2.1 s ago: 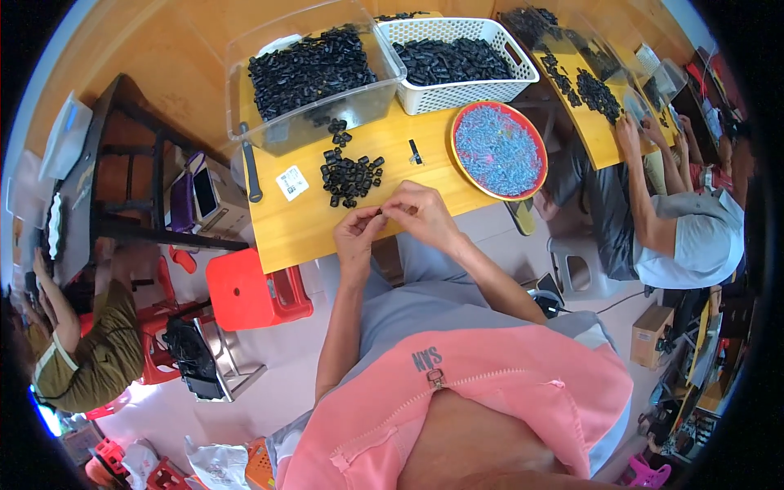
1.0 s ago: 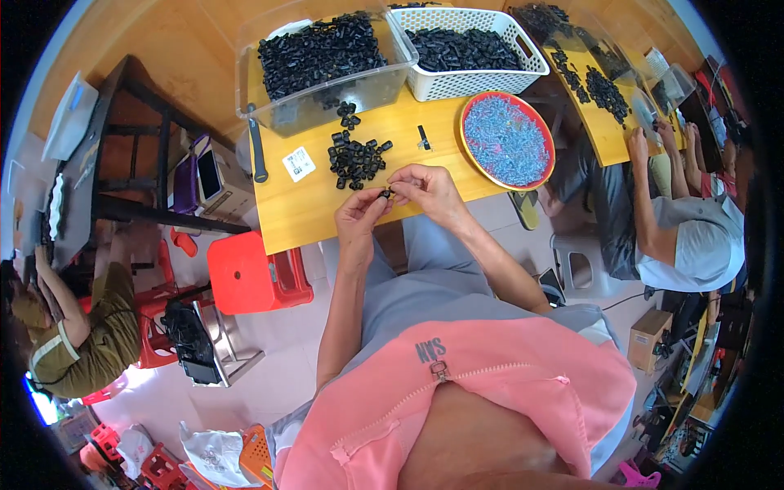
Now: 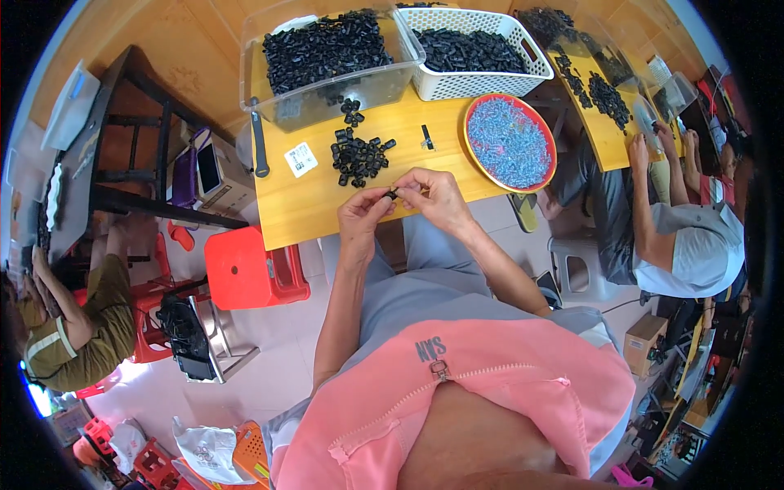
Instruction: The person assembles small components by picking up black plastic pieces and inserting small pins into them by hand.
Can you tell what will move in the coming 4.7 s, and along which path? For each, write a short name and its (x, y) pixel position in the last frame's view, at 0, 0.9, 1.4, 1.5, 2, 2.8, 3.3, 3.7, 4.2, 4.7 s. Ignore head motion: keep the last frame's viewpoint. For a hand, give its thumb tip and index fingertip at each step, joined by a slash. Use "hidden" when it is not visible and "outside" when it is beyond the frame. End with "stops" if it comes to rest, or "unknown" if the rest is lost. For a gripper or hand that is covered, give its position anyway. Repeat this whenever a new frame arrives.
small metal spring pin: hidden hidden hidden hidden hidden (425, 149) (425, 149) (421, 157) (425, 159) (444, 167)
left hand: (386, 200)/(385, 189) (392, 191)/(390, 187) (387, 195)/(387, 196) (383, 192)/(386, 193) (385, 193)/(387, 195) (387, 192)/(390, 194) (402, 165)/(404, 164) (412, 155)/(415, 153) (411, 159)/(414, 161) (415, 164)/(413, 159)
right hand: (402, 190)/(400, 189) (401, 197)/(401, 183) (396, 204)/(396, 193) (396, 203)/(396, 191) (470, 30)/(474, 7) (431, 150)/(433, 146) (427, 149)/(430, 149) (423, 160)/(427, 155) (426, 163)/(431, 152) (446, 168)/(451, 164)

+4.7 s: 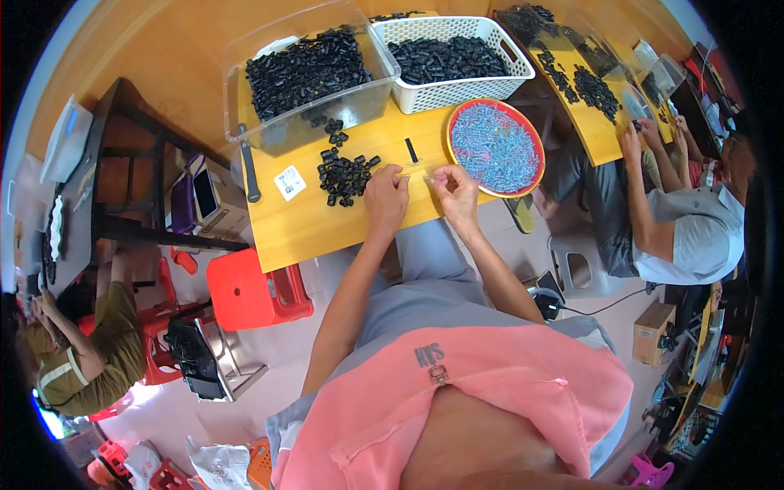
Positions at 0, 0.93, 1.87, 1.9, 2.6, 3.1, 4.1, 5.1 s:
black plastic clip piece: (374, 160) (377, 165) (388, 218) (385, 217) (357, 218) (367, 215) (384, 213) (375, 211)
black plastic clip piece: hidden hidden hidden hidden (371, 178) (373, 210) (389, 210) hidden
left hand: (401, 178)/(399, 173) (375, 168)/(372, 160) (389, 222)/(389, 213) (387, 221)/(386, 213) (359, 223)/(357, 215) (367, 219)/(365, 208) (383, 217)/(382, 209) (371, 214)/(369, 210)
right hand: (432, 180)/(437, 175) (430, 183)/(434, 179) (395, 217)/(397, 213) (392, 217)/(395, 212) (377, 180)/(376, 174) (379, 208)/(375, 204) (392, 211)/(392, 209) (378, 220)/(376, 208)

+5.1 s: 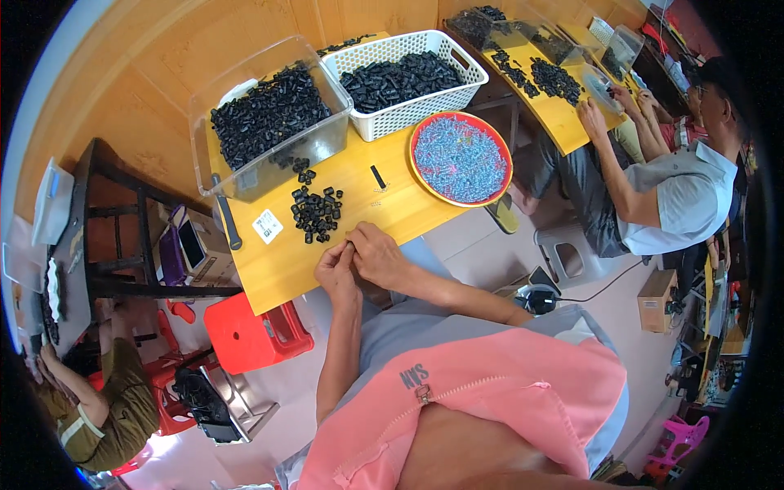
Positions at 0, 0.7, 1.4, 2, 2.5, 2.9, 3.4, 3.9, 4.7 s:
black plastic clip piece: (350, 243) (374, 156) hidden hidden hidden hidden hidden hidden hidden
black plastic clip piece: hidden hidden hidden hidden hidden hidden hidden (341, 215) (362, 234)
left hand: (350, 244)/(347, 241) (346, 238)/(348, 236) (353, 241)/(354, 237) (353, 243)/(354, 239) (342, 194)/(339, 185) (317, 184)/(318, 178) (328, 192)/(324, 189) (339, 219)/(335, 213) (364, 239)/(356, 229)
right hand: (357, 249)/(353, 239) (381, 164)/(379, 146) (402, 178)/(397, 173) (399, 187)/(397, 183) (407, 203)/(406, 200) (409, 209)/(408, 205) (406, 213)/(405, 212) (396, 216)/(397, 214) (373, 229)/(371, 225)

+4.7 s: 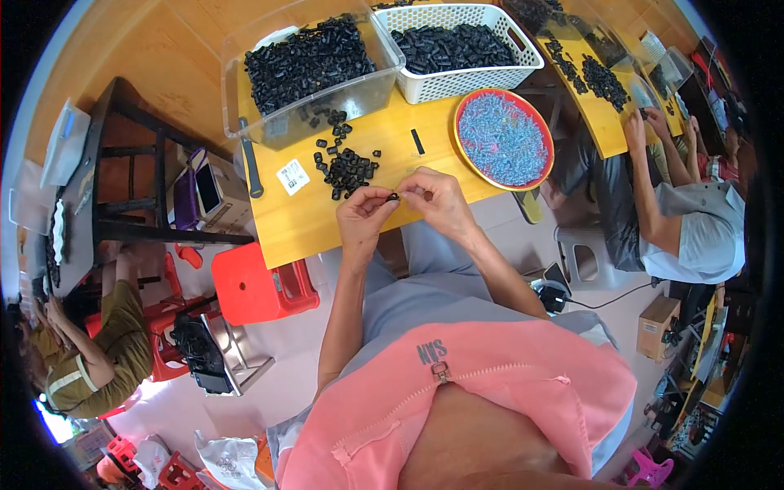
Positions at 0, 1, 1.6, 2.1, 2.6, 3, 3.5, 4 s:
black plastic clip piece: (393, 197) (373, 204) (380, 197) (384, 200) (387, 196) (389, 197) hidden hidden
black plastic clip piece: (376, 153) (378, 154) (387, 190) (387, 196) (390, 196) (394, 198) hidden hidden
left hand: (395, 203)/(387, 191) (375, 209)/(369, 202) (379, 202)/(374, 194) (384, 205)/(380, 197) (387, 201)/(384, 196) (387, 198)/(384, 195) (377, 197)/(376, 196) (371, 202)/(373, 201)
right hand: (406, 195)/(405, 189) (383, 152)/(384, 150) (395, 190)/(390, 184) (395, 194)/(392, 188) (397, 192)/(395, 189) (394, 206)/(392, 192) (387, 207)/(385, 194) (418, 96)/(412, 85)

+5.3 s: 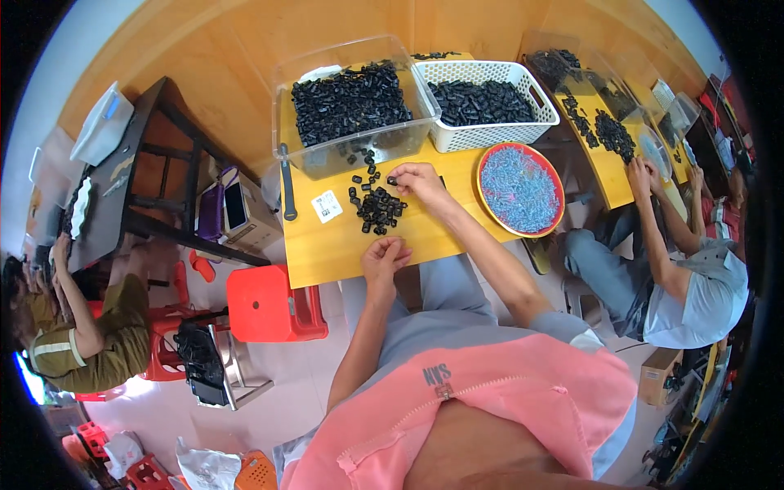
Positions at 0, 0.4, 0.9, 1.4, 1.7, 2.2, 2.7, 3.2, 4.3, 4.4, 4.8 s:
black plastic clip piece: (392, 180) (406, 229) (406, 249) (404, 241) (409, 243) (398, 241) (412, 247) (402, 244) (400, 237) (401, 238) (405, 241)
left hand: (398, 241)/(399, 240) (407, 236)/(404, 224) (402, 252)/(400, 245) (400, 243)/(398, 237) (404, 247)/(402, 240) (399, 243)/(395, 236) (410, 250)/(407, 240) (400, 247)/(399, 240) (398, 240)/(395, 233) (399, 242)/(396, 233) (403, 245)/(401, 237)
right hand: (399, 180)/(392, 180) (416, 226)/(412, 224) (442, 222)/(440, 216) (426, 231)/(427, 227) (422, 240)/(423, 236) (424, 241)/(425, 237) (419, 246)/(420, 242) (413, 242)/(413, 238) (416, 233)/(412, 225) (415, 236)/(411, 228) (414, 239)/(413, 234)

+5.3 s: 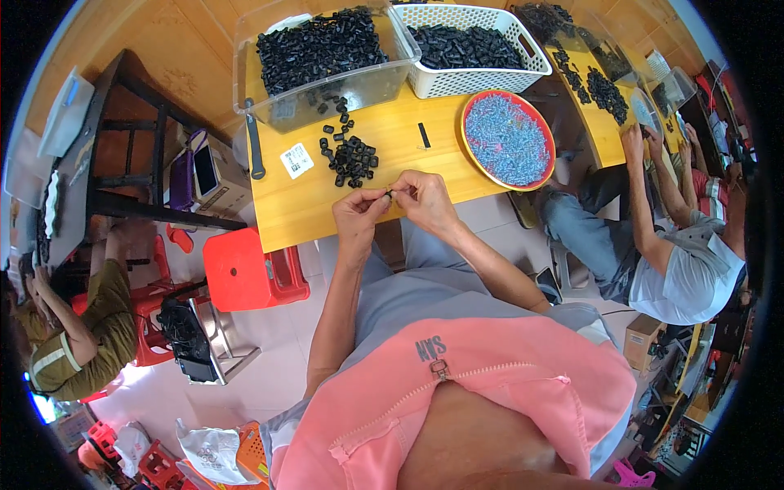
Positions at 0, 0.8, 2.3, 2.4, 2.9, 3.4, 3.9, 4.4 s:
black plastic clip piece: hidden hidden hidden hidden hidden (394, 179) (395, 193) (363, 208)
left hand: (387, 199)/(385, 191) (387, 190)/(385, 186) (371, 181)/(369, 176) (374, 167)/(369, 160) (378, 165)/(378, 159) (391, 183)/(389, 172) (394, 199)/(392, 191) (361, 212)/(358, 204)
right hand: (397, 190)/(396, 190) (395, 197)/(397, 182) (429, 157)/(430, 154) (431, 165)/(432, 163) (430, 167)/(433, 165) (410, 176)/(410, 173) (406, 194)/(408, 188) (376, 176)/(379, 173)

